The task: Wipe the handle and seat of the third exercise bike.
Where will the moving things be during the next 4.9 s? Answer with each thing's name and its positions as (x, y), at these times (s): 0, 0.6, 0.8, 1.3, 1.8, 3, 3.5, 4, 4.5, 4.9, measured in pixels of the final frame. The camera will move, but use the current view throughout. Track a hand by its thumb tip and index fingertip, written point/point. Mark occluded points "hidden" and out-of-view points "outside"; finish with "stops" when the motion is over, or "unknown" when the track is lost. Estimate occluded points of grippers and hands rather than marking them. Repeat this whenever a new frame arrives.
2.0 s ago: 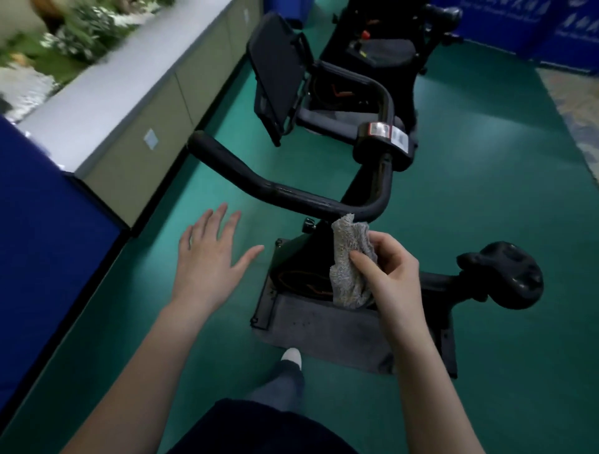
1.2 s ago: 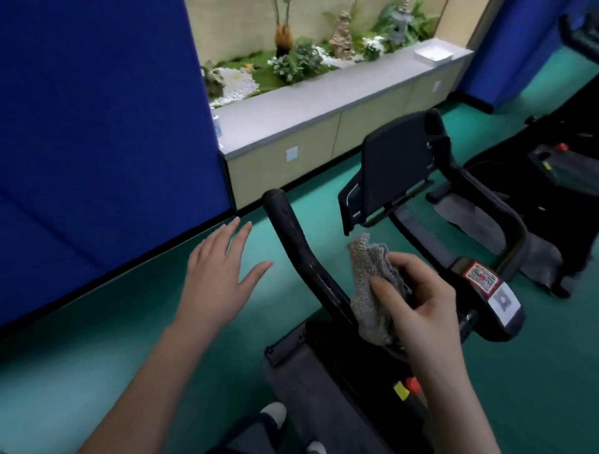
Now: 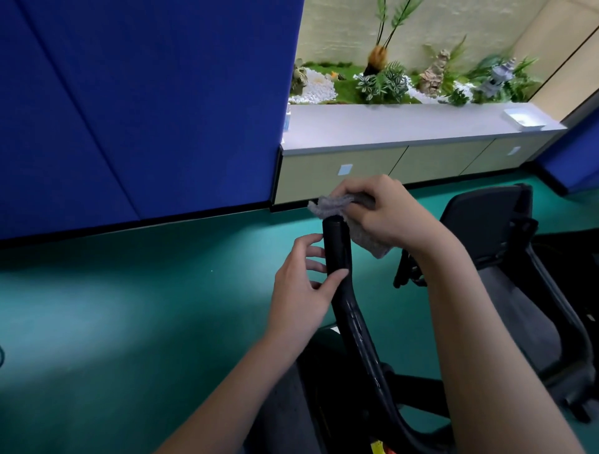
gray cleaning cloth: (348, 213) (356, 281) (362, 256) (353, 261) (354, 281) (362, 275) (312, 278) (346, 310) (378, 331) (373, 318)
left hand: (345, 270)/(327, 237) (332, 275)/(327, 239) (333, 272)/(326, 238) (330, 272)/(325, 238) (328, 268)/(324, 239) (354, 320)/(337, 299) (349, 328)/(333, 306) (349, 337)/(337, 314) (356, 350)/(336, 308) (359, 347)/(338, 308)
right hand: (348, 205)/(326, 208) (360, 268)/(359, 251) (369, 242)/(367, 223) (362, 242)/(352, 231) (359, 268)/(352, 252) (348, 259)/(341, 247) (322, 276)/(311, 272) (355, 315)/(341, 304) (378, 321)/(370, 311) (363, 304)/(360, 294)

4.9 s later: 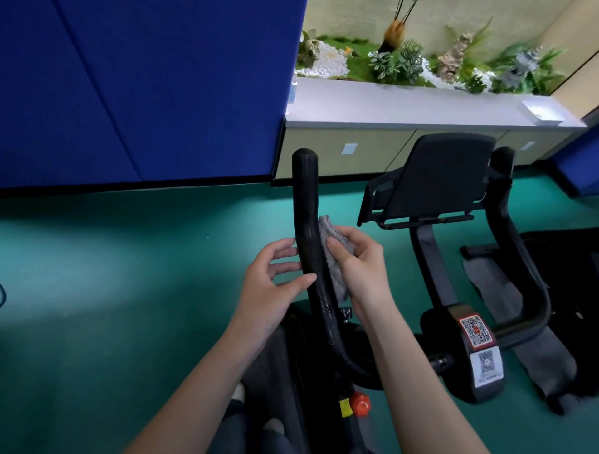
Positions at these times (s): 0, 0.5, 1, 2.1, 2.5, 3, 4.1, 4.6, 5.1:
gray cleaning cloth: (335, 255) (336, 263) (338, 286) (343, 287) (335, 272) (343, 282) (351, 326) (352, 308) (373, 345)
left hand: (315, 276)/(300, 239) (316, 274)/(300, 239) (316, 274)/(298, 237) (297, 239)/(291, 215) (304, 218)/(299, 194) (304, 220)/(300, 195) (319, 238)/(305, 209) (321, 258)/(298, 216) (321, 258)/(300, 222)
right hand: (327, 242)/(324, 230) (324, 246)/(315, 237) (324, 284)/(306, 263) (334, 277)/(326, 264) (327, 267)/(315, 253) (338, 279)/(323, 269) (348, 315)/(339, 305) (342, 286)/(333, 282) (343, 325)/(331, 322)

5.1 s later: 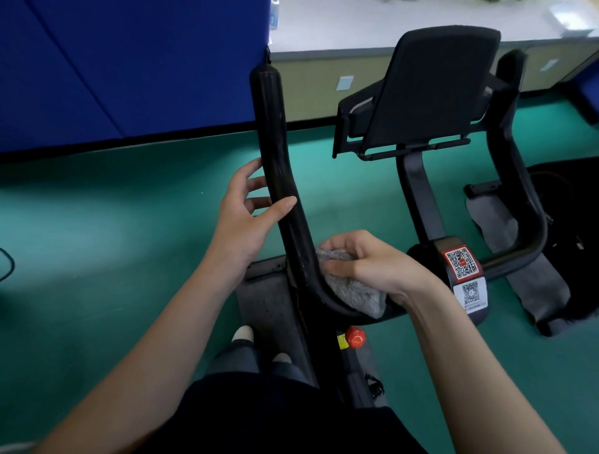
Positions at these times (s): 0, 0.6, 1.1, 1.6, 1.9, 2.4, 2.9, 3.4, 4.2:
gray cleaning cloth: (352, 283) (365, 284) (302, 256) (375, 331) (309, 244) (388, 324) (418, 308) (384, 335) (390, 327)
left hand: (293, 197)/(267, 157) (292, 201)/(280, 158) (304, 215)/(306, 212) (305, 214)/(305, 215) (304, 214)/(304, 214) (322, 248)/(321, 242) (351, 318)/(352, 301) (355, 319)/(351, 302) (340, 322)/(348, 299)
right hand: (322, 266)/(309, 263) (358, 265)/(355, 263) (302, 260)/(308, 243) (386, 338)/(396, 325) (307, 262)/(312, 243) (397, 335)/(403, 323) (427, 322)/(432, 308) (396, 341)/(407, 338) (384, 322)/(403, 325)

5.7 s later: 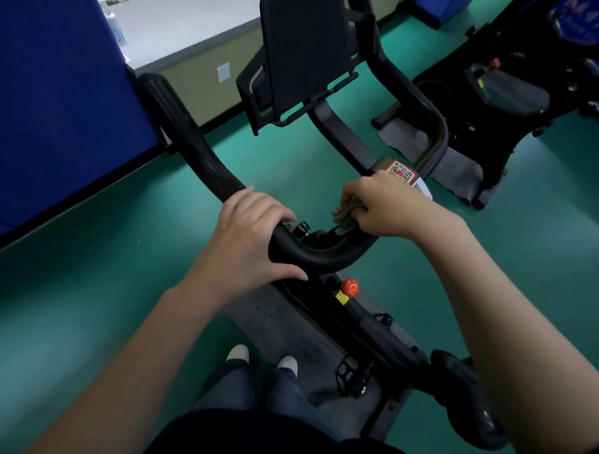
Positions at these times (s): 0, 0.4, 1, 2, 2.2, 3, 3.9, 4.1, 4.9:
gray cleaning cloth: (346, 218) (323, 234) (303, 218) (423, 375) (438, 415) outside outside outside (562, 378)
left hand: (317, 277)/(295, 222) (314, 275)/(294, 222) (313, 279)/(290, 204) (340, 318)/(341, 263) (359, 350)/(361, 295) outside (510, 444)/(473, 384) (496, 425)/(460, 375) (546, 442)/(494, 425)
right hand: (359, 204)/(341, 199) (329, 230)/(316, 223) (303, 219)/(293, 214) (436, 359)/(444, 354) (451, 399)/(461, 398) outside outside (581, 441)/(594, 438) (560, 374)/(558, 369)

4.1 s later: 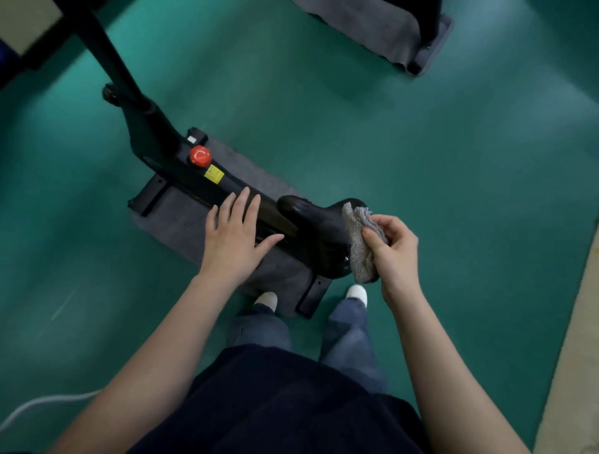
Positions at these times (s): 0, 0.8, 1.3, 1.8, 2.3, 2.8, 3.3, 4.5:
gray cleaning cloth: (361, 242) (396, 191) (347, 200) (350, 232) (368, 202) (376, 246) (357, 273) (328, 266)
left hand: (279, 233)/(252, 195) (363, 251)/(312, 246) (363, 265)/(311, 255) (361, 267)/(313, 253) (365, 265)/(314, 252) (364, 267)/(313, 253) (340, 284)/(308, 270) (342, 277)/(309, 279)
right hand: (365, 230)/(366, 220) (395, 189)/(391, 183) (356, 198)/(347, 197) (361, 237)/(354, 236) (370, 201)/(367, 196) (378, 244)/(379, 238) (355, 275)/(352, 264) (335, 259)/(326, 263)

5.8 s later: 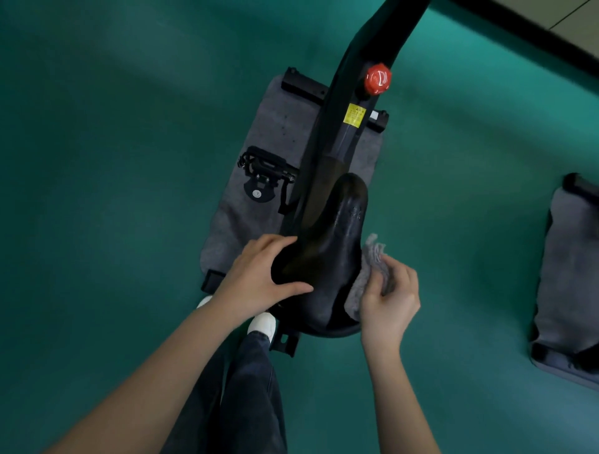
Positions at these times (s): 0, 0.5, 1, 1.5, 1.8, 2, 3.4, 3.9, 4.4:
gray cleaning cloth: (368, 275) (353, 176) (321, 230) (313, 195) (294, 231) (329, 257) outside outside outside
left hand: (314, 287)/(298, 237) (311, 287)/(299, 241) (311, 286)/(297, 240) (313, 287)/(296, 242) (306, 290)/(288, 249) (306, 290)/(290, 246) (426, 448)/(424, 312) outside outside
right hand: (379, 272)/(380, 256) (362, 181)/(352, 162) (332, 242)/(318, 229) (334, 186)/(318, 180) (320, 238)/(301, 229) (333, 256)/(328, 243) outside outside outside

